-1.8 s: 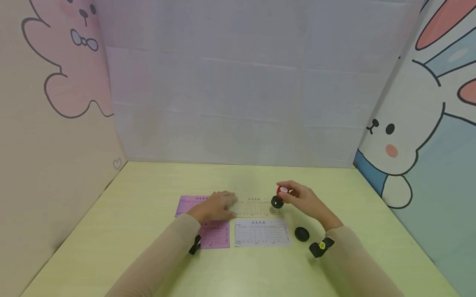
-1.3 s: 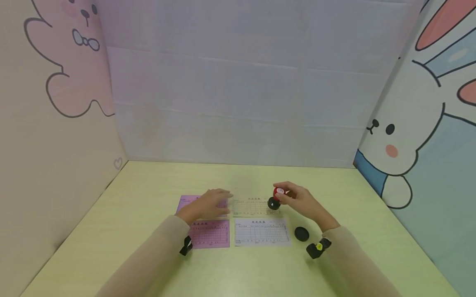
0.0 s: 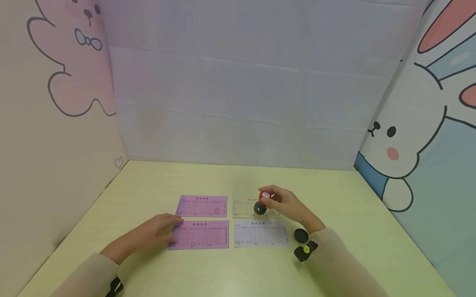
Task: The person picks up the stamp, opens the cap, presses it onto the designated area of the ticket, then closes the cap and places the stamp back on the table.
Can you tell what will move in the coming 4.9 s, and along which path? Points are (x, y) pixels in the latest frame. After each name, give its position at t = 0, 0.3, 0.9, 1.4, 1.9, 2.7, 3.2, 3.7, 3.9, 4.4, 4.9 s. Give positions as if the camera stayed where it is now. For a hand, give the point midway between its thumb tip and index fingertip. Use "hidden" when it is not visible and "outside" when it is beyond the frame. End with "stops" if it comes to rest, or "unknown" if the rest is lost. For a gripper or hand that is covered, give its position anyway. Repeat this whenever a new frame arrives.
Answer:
red and black stamp: (263, 203) (255, 205) (233, 219) (221, 227) (218, 230) stops
right hand: (259, 196) (251, 199) (227, 212) (214, 221) (211, 224) (210, 227) stops

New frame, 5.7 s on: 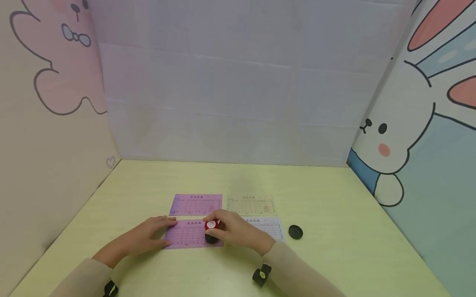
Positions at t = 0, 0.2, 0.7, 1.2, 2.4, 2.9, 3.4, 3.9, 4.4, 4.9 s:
red and black stamp: (211, 231) (211, 231) (211, 230) (212, 228) (238, 218) (251, 217) (265, 219) (278, 222) (281, 225) (276, 226)
right hand: (205, 228) (205, 228) (205, 227) (207, 223) (232, 212) (246, 212) (260, 213) (273, 217) (276, 219) (271, 220)

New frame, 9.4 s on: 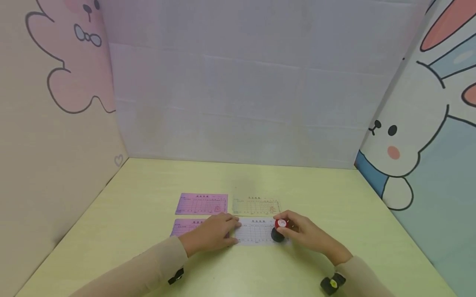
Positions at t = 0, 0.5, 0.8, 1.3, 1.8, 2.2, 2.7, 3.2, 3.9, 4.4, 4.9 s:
red and black stamp: (279, 229) (279, 229) (279, 229) (280, 227) (287, 220) (293, 219) (305, 217) (316, 218) (325, 217) stops
left hand: (238, 233) (239, 233) (238, 233) (238, 232) (242, 229) (254, 225) (272, 222) (290, 226) (303, 235) stops
right hand: (275, 226) (275, 225) (275, 224) (276, 222) (285, 214) (293, 212) (305, 210) (318, 208) (329, 207) stops

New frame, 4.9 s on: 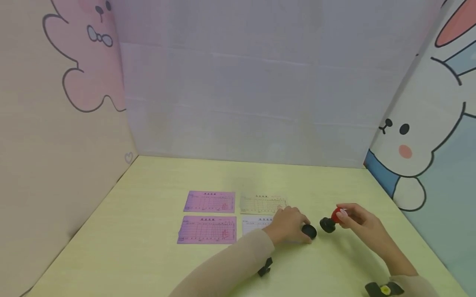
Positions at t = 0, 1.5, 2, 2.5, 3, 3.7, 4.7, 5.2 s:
red and black stamp: (332, 220) (316, 213) (310, 216) (307, 216) (307, 213) (304, 212) (309, 207) (315, 212)
round black stamp cap: (309, 232) (297, 217) (293, 214) (294, 214) (294, 211) (291, 210) (298, 212) (310, 219)
left hand: (311, 234) (300, 220) (296, 218) (295, 217) (296, 213) (295, 212) (294, 210) (288, 210)
right hand: (337, 209) (324, 210) (318, 215) (315, 214) (316, 212) (313, 210) (313, 201) (313, 205)

